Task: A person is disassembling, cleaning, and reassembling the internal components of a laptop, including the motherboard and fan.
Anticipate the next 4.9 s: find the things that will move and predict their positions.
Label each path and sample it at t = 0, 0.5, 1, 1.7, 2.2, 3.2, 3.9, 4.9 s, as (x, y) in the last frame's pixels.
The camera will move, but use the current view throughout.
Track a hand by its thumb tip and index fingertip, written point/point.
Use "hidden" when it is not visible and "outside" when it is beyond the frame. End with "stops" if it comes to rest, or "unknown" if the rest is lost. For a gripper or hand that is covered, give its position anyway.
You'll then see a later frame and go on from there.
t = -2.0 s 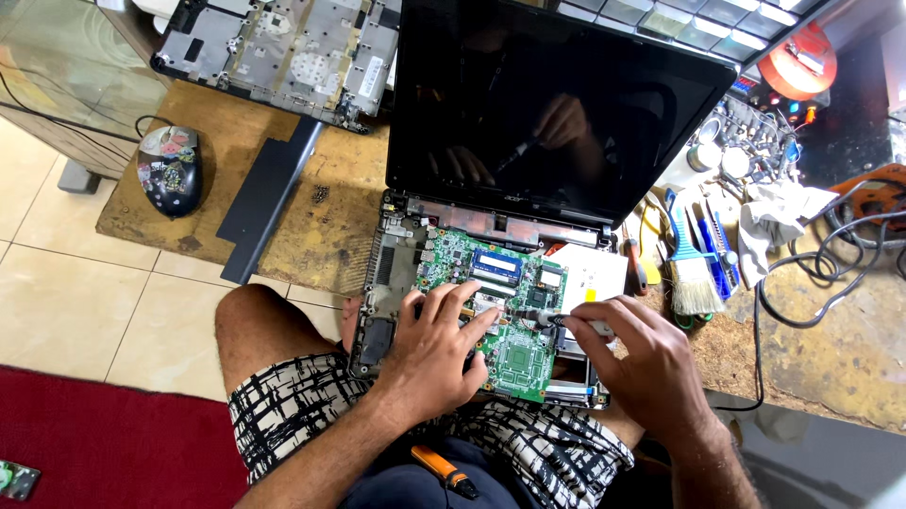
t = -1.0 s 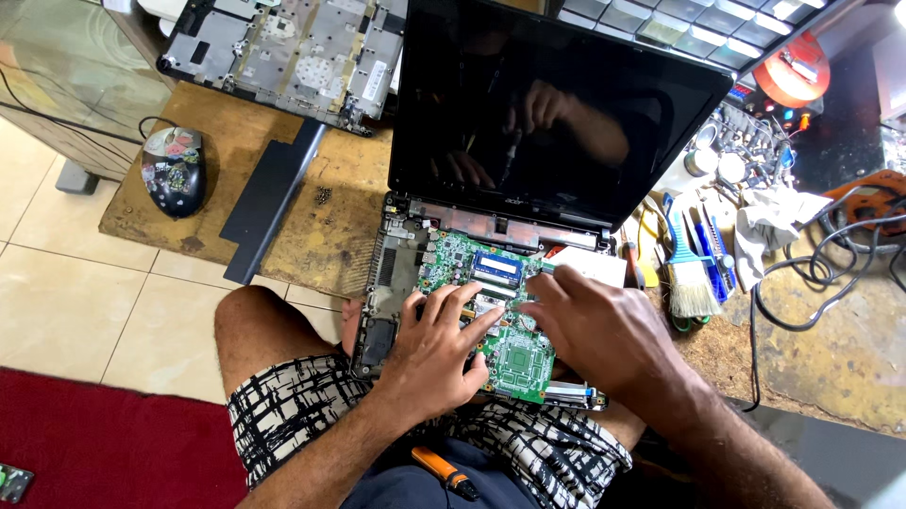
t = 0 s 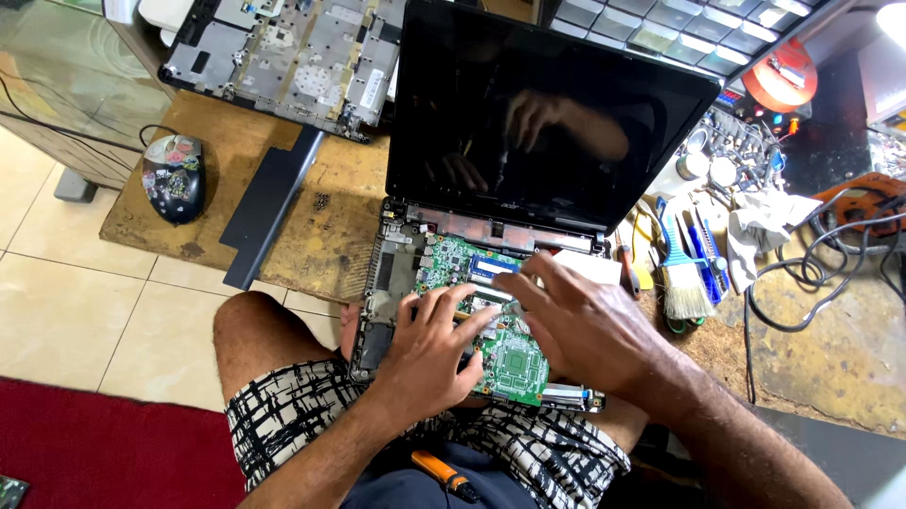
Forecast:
silver precision screwdriver: (511, 308) (511, 304) (508, 306) (509, 307) (513, 305) (508, 337) (486, 335) hidden
left hand: (476, 355)/(490, 308) (468, 362)/(466, 314) (466, 362)/(465, 316) (466, 362)/(466, 315) (466, 361)/(465, 315) (467, 362)/(465, 314) (467, 374)/(468, 314) (458, 384)/(463, 320)
right hand: (525, 316)/(499, 282) (515, 311)/(519, 290) (511, 312)/(519, 297) (523, 311)/(505, 276) (525, 310)/(509, 273) (515, 344)/(513, 327) (508, 341)/(480, 303) (497, 353)/(468, 320)

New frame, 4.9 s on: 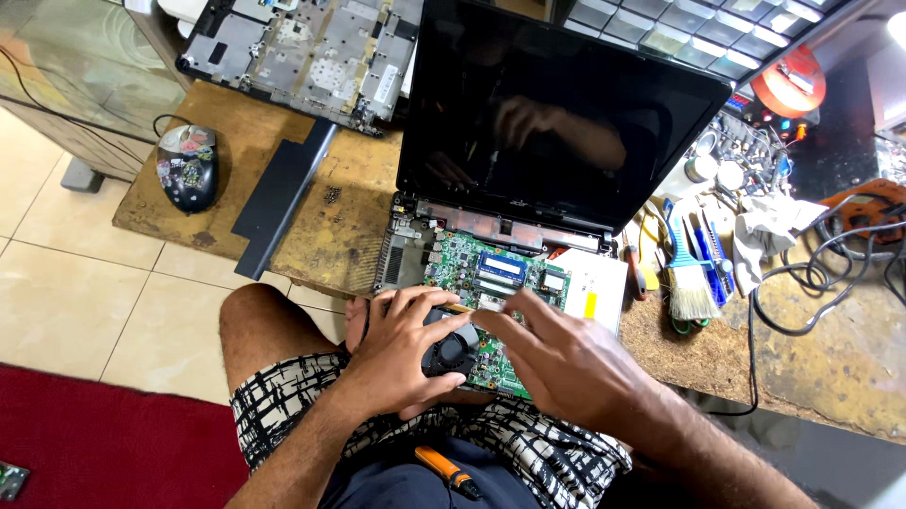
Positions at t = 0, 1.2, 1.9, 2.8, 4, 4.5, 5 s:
silver precision screwdriver: hidden (512, 375) (494, 378) (487, 379) (509, 302) (501, 300) (487, 298)
left hand: (464, 379)/(470, 316) (456, 367)/(424, 405) (463, 371)/(464, 381) (462, 373)/(462, 360) (466, 376)/(439, 415) (443, 367)/(442, 347) (466, 424)/(463, 405)
right hand: (505, 348)/(477, 314) (509, 384)/(509, 367) (531, 411)/(497, 391) (494, 390)/(475, 350) (519, 313)/(517, 303) (511, 306)/(507, 296) (500, 307)/(469, 271)

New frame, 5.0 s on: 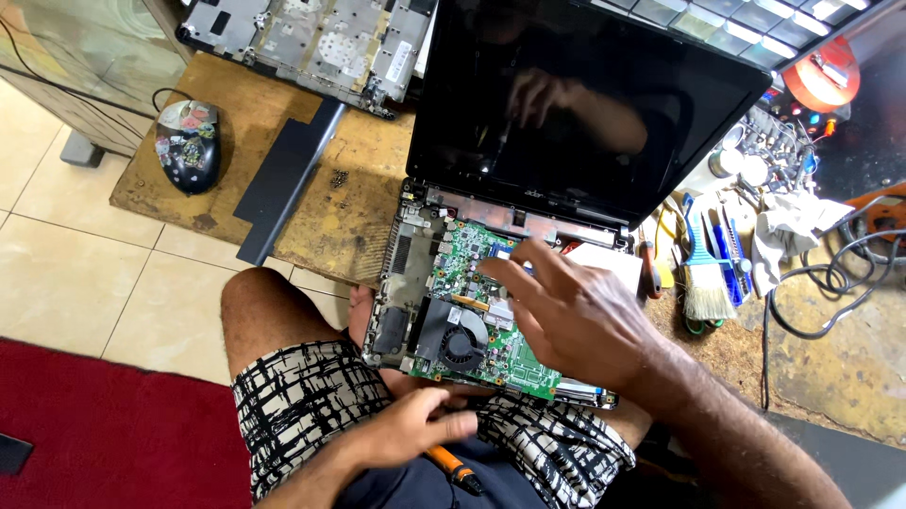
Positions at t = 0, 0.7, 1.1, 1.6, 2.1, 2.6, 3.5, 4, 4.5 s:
silver precision screwdriver: (503, 293) (510, 283) (508, 282) (506, 280) (503, 278) (524, 281) (616, 328) (694, 421) (616, 381)
green motherboard with fan: (493, 308) (493, 308) (493, 308) (499, 310) (498, 311) (500, 311) (503, 310) (480, 352) (473, 353)
left hand: (474, 419)/(470, 398) (512, 297)/(507, 281) (513, 291)/(501, 278) (458, 318)/(462, 286) (452, 323)/(448, 271) (458, 322)/(448, 271) (445, 327)/(427, 264) (430, 336)/(414, 315) (402, 322)/(403, 318)
right hand: (516, 303)/(486, 264) (520, 282)/(507, 269) (512, 284)/(507, 276) (518, 284)/(495, 267) (509, 283)/(509, 278) (518, 291)/(507, 279) (584, 336)/(578, 330) (660, 427)/(598, 377) (559, 382)/(565, 331)

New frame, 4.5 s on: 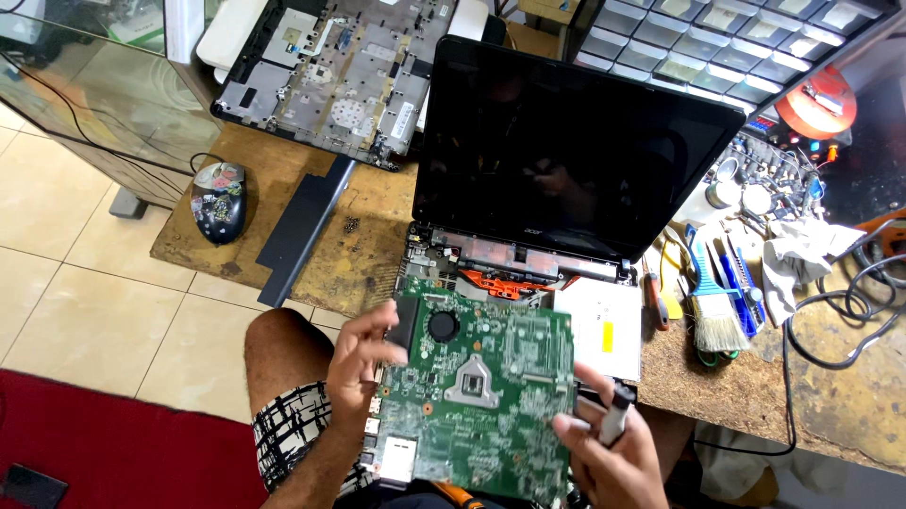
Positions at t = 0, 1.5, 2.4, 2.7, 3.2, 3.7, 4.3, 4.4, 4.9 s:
silver precision screwdriver: (616, 416) (576, 355) (583, 355) (633, 358) (631, 355) (679, 367) (572, 349) (573, 349) (504, 301)
green motherboard with fan: (474, 389) (466, 339) (462, 340) (458, 339) (455, 340) (460, 341) stops
left hand: (402, 360)/(403, 356) (360, 321)/(374, 308) (506, 370)/(514, 340) (519, 381)/(528, 329) (519, 383)/(530, 331) (513, 382)/(524, 340) (369, 260)/(366, 248) (370, 258)/(369, 251) (388, 300)/(393, 314)
right hand: (558, 418)/(565, 365) (532, 359)/(547, 321) (559, 357)/(566, 329) (599, 362)/(642, 334) (587, 358)/(631, 332) (642, 342)/(615, 333) (571, 346)/(564, 340) (569, 346)/(560, 342) (491, 306)/(501, 291)

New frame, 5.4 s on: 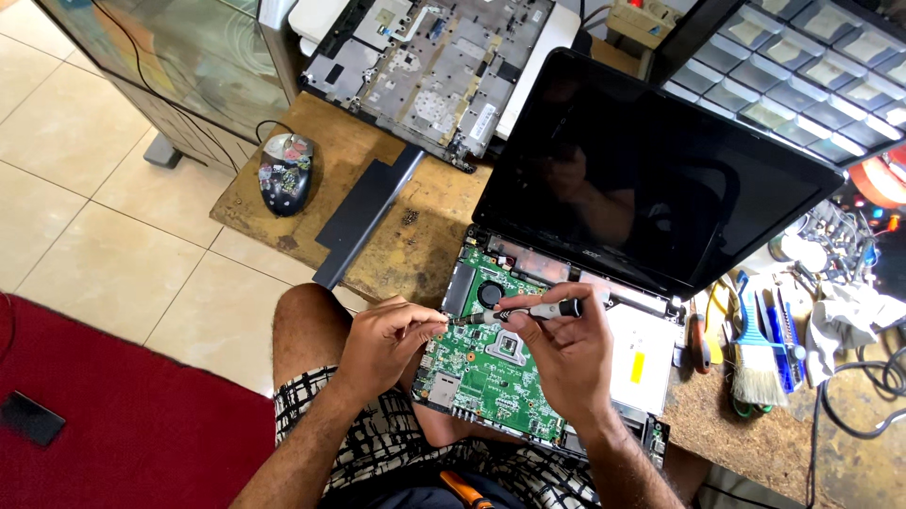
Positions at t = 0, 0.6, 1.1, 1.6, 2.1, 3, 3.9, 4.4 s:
silver precision screwdriver: (527, 311) (497, 298) (457, 304) hidden hidden hidden (626, 280) (660, 344)
left hand: (446, 321)/(442, 314) (450, 320)/(446, 310) (440, 322)/(440, 290) (463, 308)/(443, 314) (457, 303)/(445, 319) (442, 329)/(434, 287) (494, 273)/(505, 262) (507, 280)/(515, 251)
right hand: (517, 317)/(544, 300) (474, 308)/(487, 292) (436, 319)/(455, 297) (429, 306)/(436, 288) (453, 298)/(436, 286) (436, 300)/(448, 297) (654, 316)/(654, 308) (672, 383)/(665, 348)

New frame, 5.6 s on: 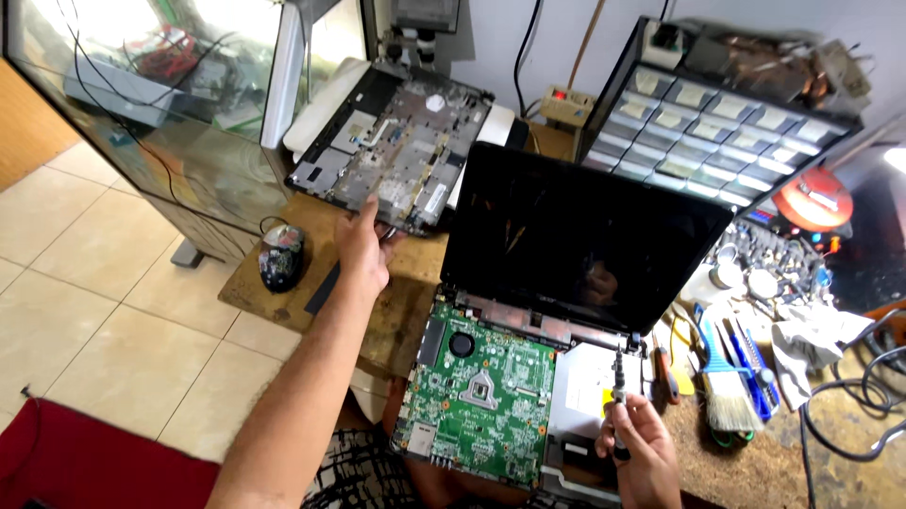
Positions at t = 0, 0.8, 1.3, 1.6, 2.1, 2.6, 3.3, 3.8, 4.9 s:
silver precision screwdriver: (619, 399) (656, 414) (726, 416) (716, 448) (676, 426) (656, 426) (601, 373) (562, 448) hidden
laptop top case with keyboard: (392, 147) (261, 184) (530, 436) (535, 405) (527, 403) (524, 397) stops
left hand: (371, 196)/(367, 212) (283, 327)/(267, 334) (411, 421)/(415, 396) (404, 350)/(417, 345) (411, 377)/(412, 353) (410, 379)/(413, 357) (524, 360)/(527, 316) (500, 371)/(513, 338) (390, 424)/(427, 409)
right hand: (616, 410)/(616, 404) (656, 424)/(644, 408) (707, 430)/(679, 398) (670, 449)/(674, 414) (646, 433)/(657, 407) (639, 429)/(650, 415) (633, 387)/(627, 341) (579, 445)/(573, 406) outside/(629, 499)

